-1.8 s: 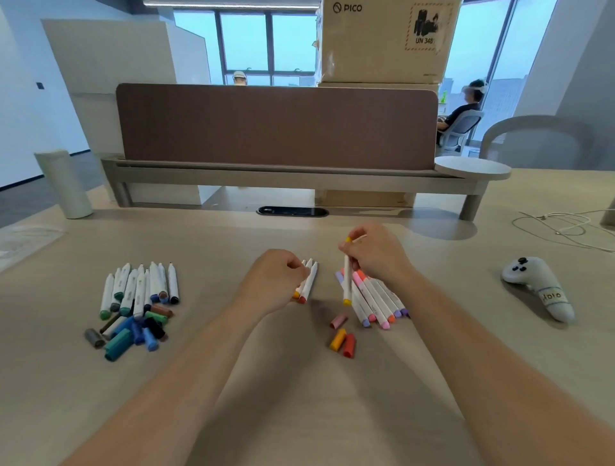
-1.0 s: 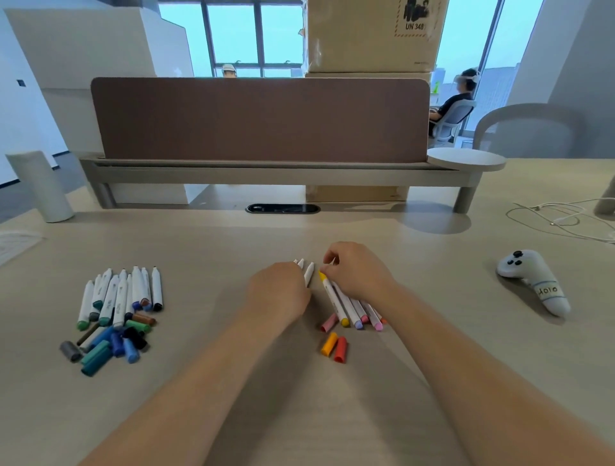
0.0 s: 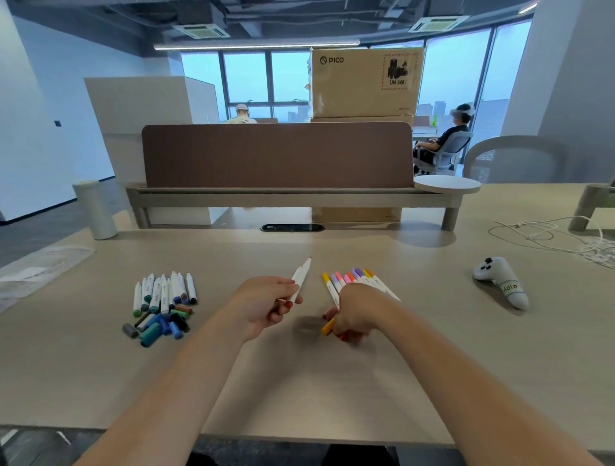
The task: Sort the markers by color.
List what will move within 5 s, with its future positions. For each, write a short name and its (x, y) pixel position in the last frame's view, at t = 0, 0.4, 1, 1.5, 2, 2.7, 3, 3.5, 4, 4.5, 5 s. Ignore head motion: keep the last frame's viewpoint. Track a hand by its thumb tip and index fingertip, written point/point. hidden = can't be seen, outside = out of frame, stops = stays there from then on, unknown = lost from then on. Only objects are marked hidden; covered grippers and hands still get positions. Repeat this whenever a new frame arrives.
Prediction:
white marker with red end: (300, 281) (300, 281) (313, 291) (314, 291) (312, 282) (312, 288) stops
red marker cap: (346, 336) (349, 319) (346, 269) (335, 277) (329, 264) (317, 276) stops
white marker with orange end: (302, 271) (302, 271) (302, 271) (302, 271) (302, 271) (302, 271) (305, 275) (298, 268) (292, 283) (306, 293) (314, 296)
orange marker cap: (329, 327) (329, 327) (329, 327) (329, 327) (329, 327) (329, 327) (329, 327) (329, 327) (324, 331) (342, 265) (339, 270)
left hand: (294, 290)/(298, 289) (299, 293)/(300, 287) (305, 304)/(314, 298) (307, 300)/(313, 301) (311, 284)/(312, 290) (300, 283)/(291, 287) (291, 285)/(287, 293) (289, 281)/(287, 298) (285, 291)/(292, 289) (297, 301)/(303, 298) (304, 303)/(312, 303)
right hand: (329, 332)/(341, 330) (336, 316)/(345, 319) (352, 263)/(347, 268) (341, 269)/(338, 276) (327, 263)/(331, 265) (320, 271)/(324, 272) (321, 267)/(324, 271) (329, 298)/(331, 298) (322, 330)/(321, 325) (340, 266)/(340, 263) (342, 262)/(343, 264)

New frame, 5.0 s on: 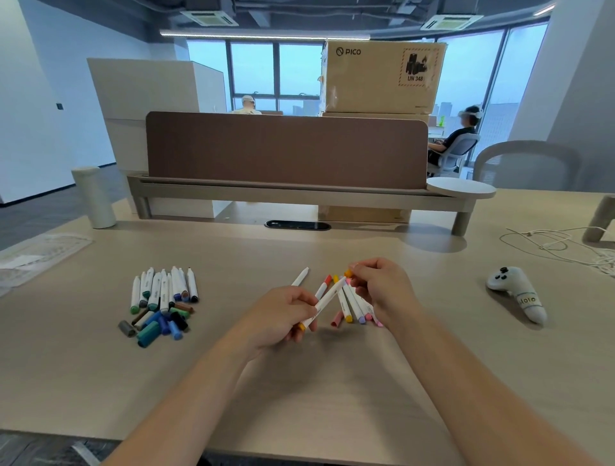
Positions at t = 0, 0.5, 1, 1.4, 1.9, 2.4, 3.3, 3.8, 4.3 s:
white marker with orange end: (324, 302) (321, 294) (307, 281) (311, 293) stops
orange marker cap: (349, 274) (339, 277) (319, 271) (322, 279) stops
white marker with dusty pink end: (300, 279) (300, 279) (300, 279) (300, 279) (298, 281) (301, 279) (315, 298) (315, 300) (291, 274)
dusty pink marker cap: (337, 319) (337, 319) (337, 319) (337, 319) (335, 320) (337, 304) (340, 276) (334, 283) (302, 258)
left hand: (312, 308)/(321, 308) (302, 299)/(312, 307) (291, 284)/(293, 288) (303, 285)/(298, 287) (291, 288)/(281, 290) (284, 291)/(290, 292) (296, 313)/(308, 317) (301, 309)/(307, 315) (280, 284)/(281, 291)
right hand: (353, 265)/(353, 268) (342, 268)/(344, 272) (353, 266)/(347, 269) (338, 278)/(335, 283) (332, 319)/(326, 313) (335, 298)/(335, 296) (349, 267)/(341, 274) (340, 273)/(336, 282) (334, 260)/(327, 265)

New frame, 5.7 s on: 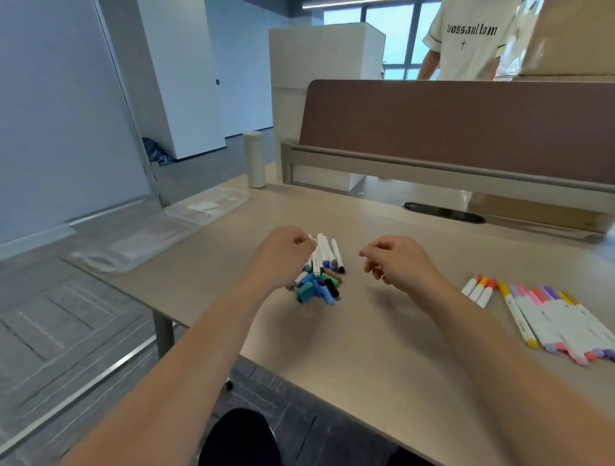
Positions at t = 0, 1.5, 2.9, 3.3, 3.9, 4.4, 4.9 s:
white marker with brown end: hidden (326, 218) (317, 222) (319, 230) (318, 227) (336, 221) (330, 234)
brown marker cap: (332, 275) (332, 275) (319, 233) (321, 236) (325, 238) (354, 227) hidden
left hand: (311, 240)/(312, 252) (326, 254)/(327, 263) (316, 223)/(318, 223) (317, 225)/(318, 227) (322, 226)/(323, 229) (317, 216)/(322, 211) (306, 225)/(313, 228)
right hand: (365, 249)/(360, 259) (360, 247)/(368, 253) (344, 265)/(343, 272) (337, 264)/(337, 273) (337, 255)/(336, 268) (366, 249)/(371, 259) (355, 243)/(359, 247)

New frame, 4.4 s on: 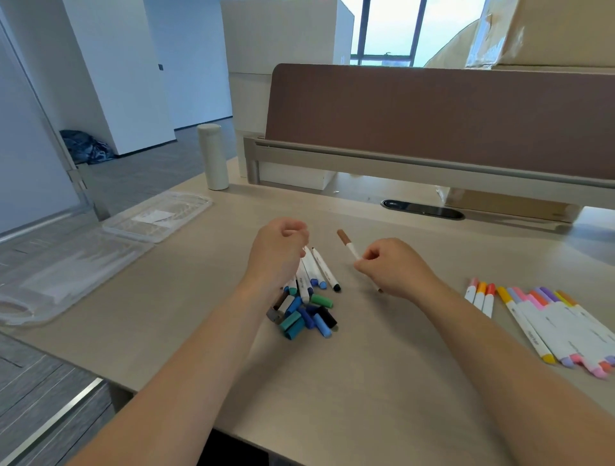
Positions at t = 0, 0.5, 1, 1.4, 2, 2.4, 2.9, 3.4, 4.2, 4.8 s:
white marker with brown end: (360, 261) (353, 280) stops
brown marker cap: (343, 236) hidden hidden hidden hidden hidden hidden (339, 254) stops
white marker with black end: (326, 269) (326, 269) (330, 262) (354, 270) (352, 276) (351, 275) (336, 282) (330, 301) (334, 283) (343, 258)
black marker cap: (327, 318) (327, 318) (327, 318) (331, 321) (324, 314) (320, 267) (290, 238) (295, 255) (311, 250) (329, 244)
left hand: (301, 228)/(306, 220) (289, 239)/(296, 243) (302, 255)/(304, 259) (333, 316)/(336, 309) (328, 324)/(332, 317) (325, 269)/(324, 277) (291, 242)/(298, 232) (293, 242)/(298, 239) (304, 235)/(311, 230) (291, 234)/(302, 236)
right hand: (358, 261)/(364, 272) (343, 253)/(348, 258) (338, 269)/(339, 269) (354, 275)/(363, 282) (353, 282)/(360, 280) (350, 277)/(355, 279) (328, 280)/(333, 282) (322, 296)/(322, 298) (322, 272)/(324, 278) (352, 262)/(354, 260)

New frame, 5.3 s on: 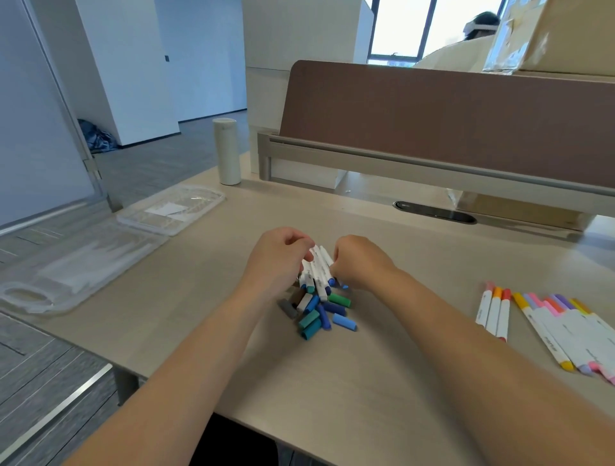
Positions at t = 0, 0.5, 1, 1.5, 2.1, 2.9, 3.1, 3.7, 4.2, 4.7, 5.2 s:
white marker with light blue end: (332, 266) (355, 264) (369, 267) (366, 278) (345, 304) (354, 256) (351, 262) hidden hidden hidden hidden
light blue marker cap: (345, 323) (345, 323) (350, 324) (325, 254) (315, 258) (338, 241) (341, 253) hidden hidden (343, 253) (343, 253)
left hand: (305, 238)/(316, 241) (340, 288)/(341, 290) (352, 318)/(347, 317) (324, 258)/(331, 249) (309, 246)/(313, 244) (309, 238)/(320, 234) (303, 239)/(315, 239) (274, 242)/(289, 242) (279, 249)/(288, 252) (300, 310)/(324, 299) (308, 320)/(323, 297)
right hand: (345, 268)/(342, 272) (352, 272)/(359, 272) (357, 267)/(369, 268) (354, 275)/(364, 279) (331, 297)/(337, 302) (355, 262)/(360, 269) (362, 263)/(360, 264) (299, 267)/(315, 271) (307, 272)/(316, 274) (343, 274)/(348, 280) (344, 274)/(344, 278)

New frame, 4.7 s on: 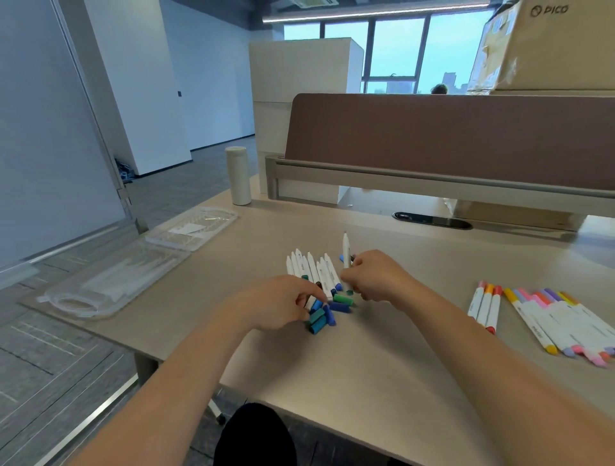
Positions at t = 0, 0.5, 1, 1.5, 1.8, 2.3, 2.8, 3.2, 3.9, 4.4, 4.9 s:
white marker with teal end: (347, 262) (349, 263) (348, 261) (336, 274) (332, 294) (332, 288) (350, 263) (354, 268) hidden hidden (353, 268)
teal green marker cap: (316, 315) (317, 315) (318, 286) (297, 255) (295, 259) (304, 267) (335, 250) (343, 261) stops
white marker with dark blue end: (332, 272) (332, 272) (332, 272) (332, 272) (332, 272) (332, 272) (332, 272) (332, 272) (336, 267) (355, 263) (360, 267)
left hand: (308, 308)/(328, 299) (315, 317)/(327, 297) (324, 293)/(320, 278) (289, 253)/(301, 252) (285, 252)/(299, 259) (295, 254)/(310, 265) (303, 246)/(315, 243) (307, 253)/(321, 257) (303, 256)/(310, 263) (342, 314)/(333, 303) (339, 310)/(336, 307)
right hand: (345, 276)/(350, 282) (346, 276)/(346, 280) (344, 270)/(346, 279) (332, 286)/(339, 291) (325, 299)/(332, 310) (324, 286)/(323, 301) (350, 269)/(357, 278) (360, 272)/(361, 266) (341, 282)/(343, 277) (353, 273)/(354, 276) (354, 275)/(356, 277)

